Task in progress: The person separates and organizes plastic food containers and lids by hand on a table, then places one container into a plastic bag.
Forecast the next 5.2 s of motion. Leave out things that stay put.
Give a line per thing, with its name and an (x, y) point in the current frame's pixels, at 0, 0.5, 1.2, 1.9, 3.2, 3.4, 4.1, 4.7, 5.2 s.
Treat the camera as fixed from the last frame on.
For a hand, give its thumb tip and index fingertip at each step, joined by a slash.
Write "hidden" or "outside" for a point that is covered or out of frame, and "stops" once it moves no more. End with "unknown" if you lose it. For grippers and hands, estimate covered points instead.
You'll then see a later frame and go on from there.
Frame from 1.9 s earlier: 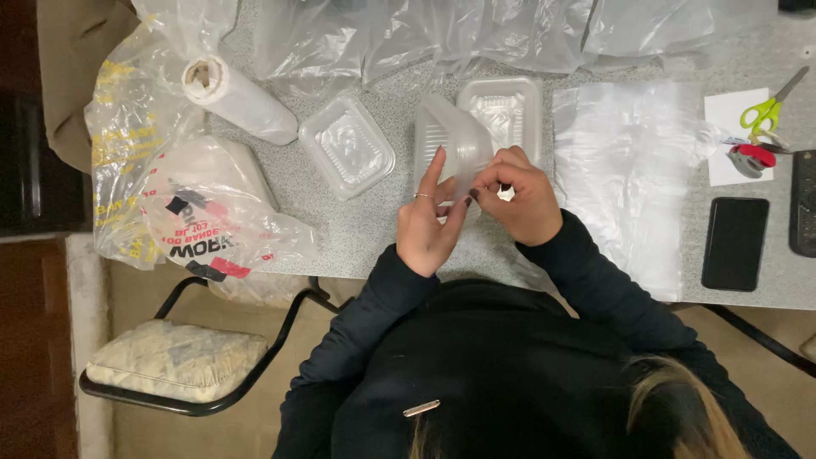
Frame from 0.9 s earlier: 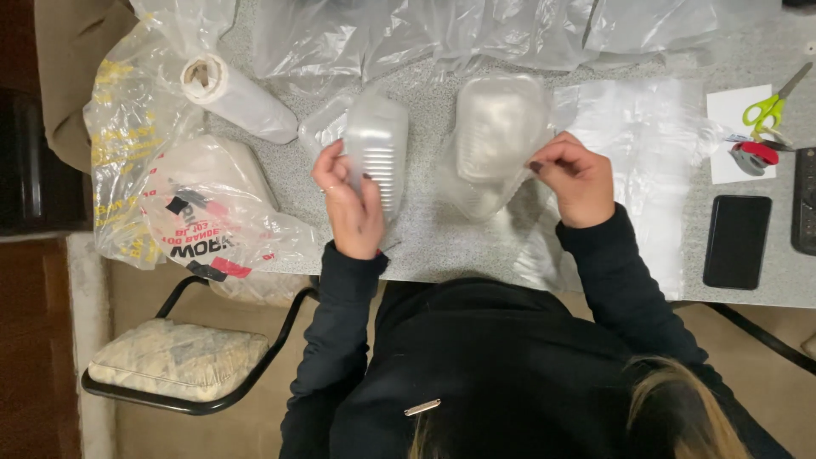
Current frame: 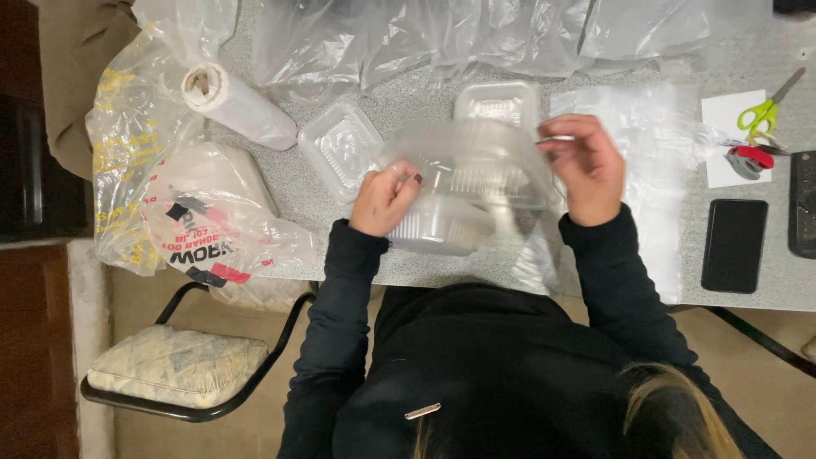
stack of clear plastic containers: (440, 224) (427, 227) (392, 203) (431, 204) (456, 148) (457, 148) (456, 153) (459, 149) (458, 146)
clear plastic container: (472, 166) (498, 157) (499, 127) stops
left hand: (416, 179)/(417, 183) (421, 193)/(407, 183) (361, 190)/(374, 192) (414, 203)/(421, 190) (458, 196)/(454, 172) stops
right hand: (555, 153)/(553, 131) (560, 145)/(553, 127) (532, 140)/(556, 93) (493, 167)/(478, 130) (479, 206)/(477, 200) (481, 205)/(477, 200) (481, 208)/(479, 203) (479, 207)/(477, 196) (471, 207)/(483, 207)

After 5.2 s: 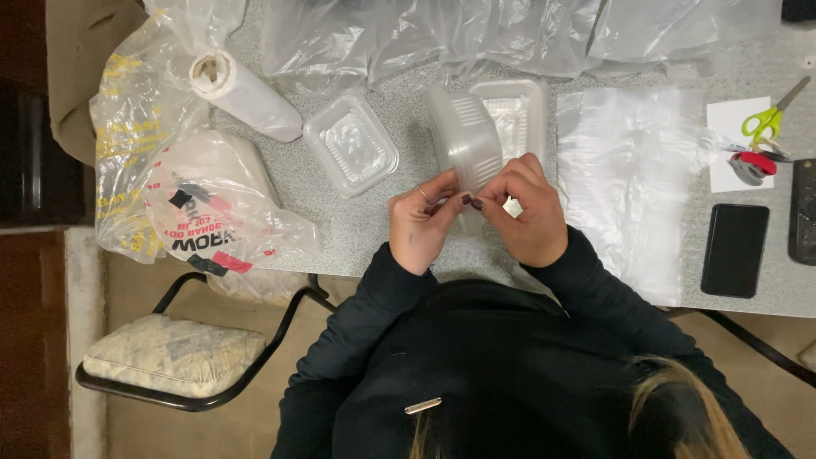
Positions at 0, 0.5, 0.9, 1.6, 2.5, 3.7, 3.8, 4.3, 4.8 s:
stack of clear plastic containers: (465, 143) (461, 155) (455, 157) (456, 157) (458, 141) (403, 160) (387, 163) (389, 165) (394, 173)
clear plastic container: hidden hidden hidden hidden hidden (511, 129) (520, 123) (518, 111) (517, 122)
left hand: (465, 197)/(459, 172) (456, 189)/(454, 165) (452, 186)/(449, 160) (447, 185)/(446, 159) (464, 191)/(455, 165) (394, 185)/(378, 148) (377, 180)/(357, 146) (380, 182)/(361, 148) (386, 194)/(368, 162)
right hand: (477, 203)/(489, 204) (483, 195)/(494, 184) (479, 212)/(482, 201) (480, 209)/(484, 199) (480, 206)/(483, 197) (558, 143)/(564, 137) (575, 138)/(581, 123) (569, 105)/(576, 79) (475, 136)/(464, 136)

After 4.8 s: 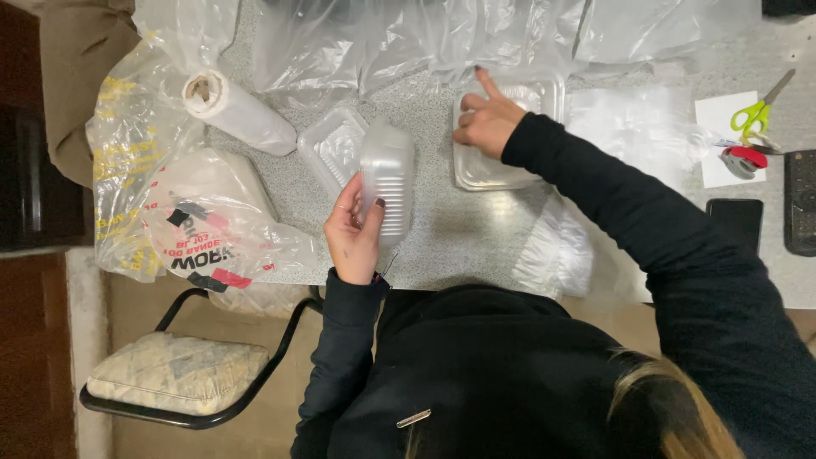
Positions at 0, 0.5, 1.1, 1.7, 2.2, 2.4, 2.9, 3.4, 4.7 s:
stack of clear plastic containers: (388, 182) (399, 184) (400, 183) (419, 178) (456, 175) (467, 147) (469, 147) (471, 147) (448, 249)
clear plastic container: (509, 128) (502, 136) (501, 138) (498, 141) (510, 135) (510, 135) (510, 135) (510, 135) hidden
left hand: (380, 204)/(361, 172) (391, 203)/(376, 171) (390, 203)/(376, 169) (409, 199)/(399, 167) (451, 201)/(442, 169) (468, 206)/(459, 171) (475, 210)/(466, 176) (477, 211)/(470, 182) (425, 191)/(436, 189)
right hand: (468, 142)/(458, 142) (468, 139)/(455, 146) (461, 143)/(452, 143) (488, 180)/(471, 148) (500, 185)/(501, 181) (491, 204)/(482, 197) (487, 204)/(486, 202) (489, 205)/(490, 207) (565, 177)/(562, 184)

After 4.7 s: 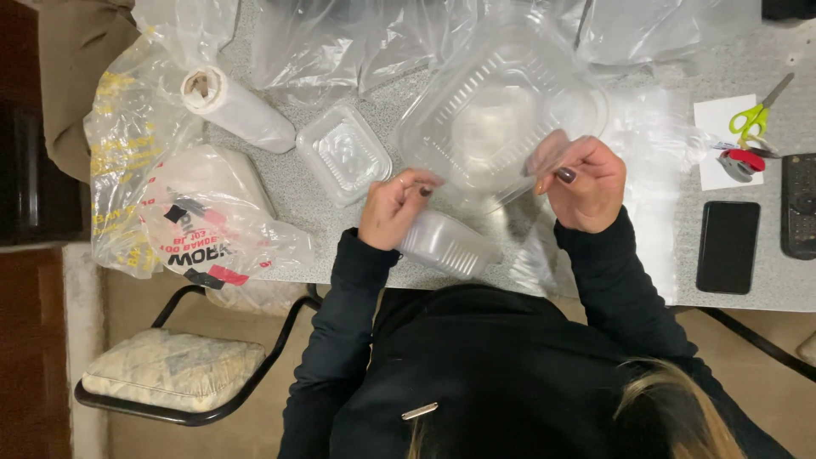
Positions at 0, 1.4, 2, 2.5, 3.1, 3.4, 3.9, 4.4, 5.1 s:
stack of clear plastic containers: (446, 244) (403, 198) (447, 166) (464, 145) (463, 146) (463, 148) (461, 149) (459, 152) (454, 167)
clear plastic container: (500, 115) (495, 136) (505, 130) stops
left hand: (424, 186)/(435, 184) (363, 184)/(375, 190) (436, 195)/(429, 174) (454, 195)/(451, 170) (457, 195)/(455, 172) (456, 196)/(453, 173) (460, 199)/(455, 174) (461, 197)/(453, 174) (455, 199)/(446, 176)
right hand: (563, 171)/(560, 178) (527, 148)/(541, 116) (502, 183)/(509, 178) (477, 203)/(471, 199) (477, 202)/(474, 201) (476, 202)/(473, 203) (473, 202)/(476, 206) (470, 204)/(475, 208) (485, 200)/(487, 203)

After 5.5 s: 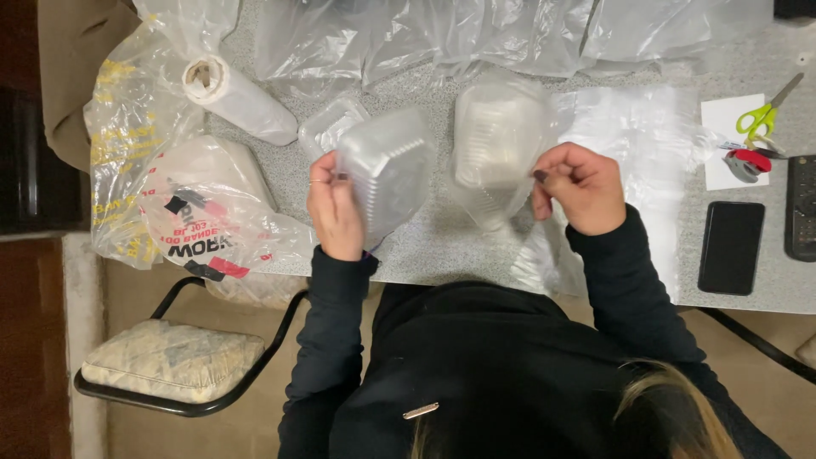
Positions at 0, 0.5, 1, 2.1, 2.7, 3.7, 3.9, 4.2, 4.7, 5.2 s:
stack of clear plastic containers: (385, 172) (453, 232) (434, 227) (391, 173) (458, 139) (460, 143) (462, 142) (461, 143) (420, 153) (438, 234)
clear plastic container: (500, 147) (500, 104) (485, 142) (495, 131) (500, 126) stops
clear plastic container: hidden hidden hidden hidden hidden hidden hidden hidden (495, 143) (527, 79)
left hand: (345, 176)/(346, 154) (436, 165)/(442, 164) (429, 177)/(416, 184) (365, 176)/(366, 161) (451, 190)/(443, 168) (458, 193)/(455, 168) (464, 196)/(457, 167) (463, 193)/(455, 166) (398, 176)/(393, 144) (404, 172)/(420, 166)
right hand: (544, 177)/(539, 174) (552, 162)/(549, 164) (593, 114)/(622, 60) (531, 138)/(547, 102) (489, 190)/(492, 182) (477, 202)/(474, 198) (475, 201)/(475, 201) (473, 201)/(477, 203) (525, 179)/(520, 175) (558, 153)/(558, 153)

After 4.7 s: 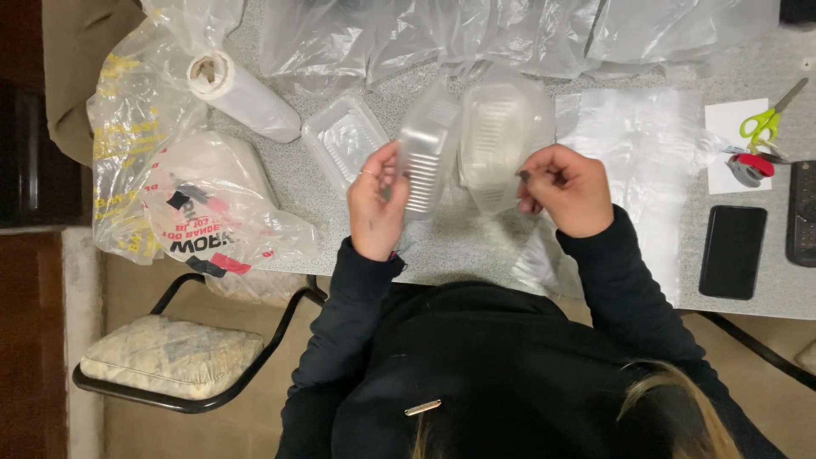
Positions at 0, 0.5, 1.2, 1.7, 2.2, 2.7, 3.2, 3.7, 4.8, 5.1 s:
stack of clear plastic containers: (425, 153) (441, 234) (436, 235) (427, 241) (386, 179) (428, 154) (461, 136) (464, 135) (469, 146) (469, 145)
clear plastic container: (501, 143) (535, 79) (500, 199) (486, 185) (500, 127) (510, 125) stops
left hand: (402, 176)/(397, 143) (409, 171)/(424, 166) (429, 191)/(420, 189) (427, 194)/(416, 192) (333, 169)/(348, 170) (405, 179)/(407, 159) (458, 191)/(453, 166) (463, 192)/(459, 170) (474, 194)/(468, 175) (473, 183)/(466, 175)
right hand: (529, 181)/(524, 176) (563, 155)/(563, 155) (545, 180)/(550, 130) (543, 176)/(546, 171) (538, 137)/(544, 145) (523, 146)/(542, 136) (477, 196)/(474, 190) (474, 198)/(477, 197) (486, 182)/(488, 185) (478, 191)/(484, 192)

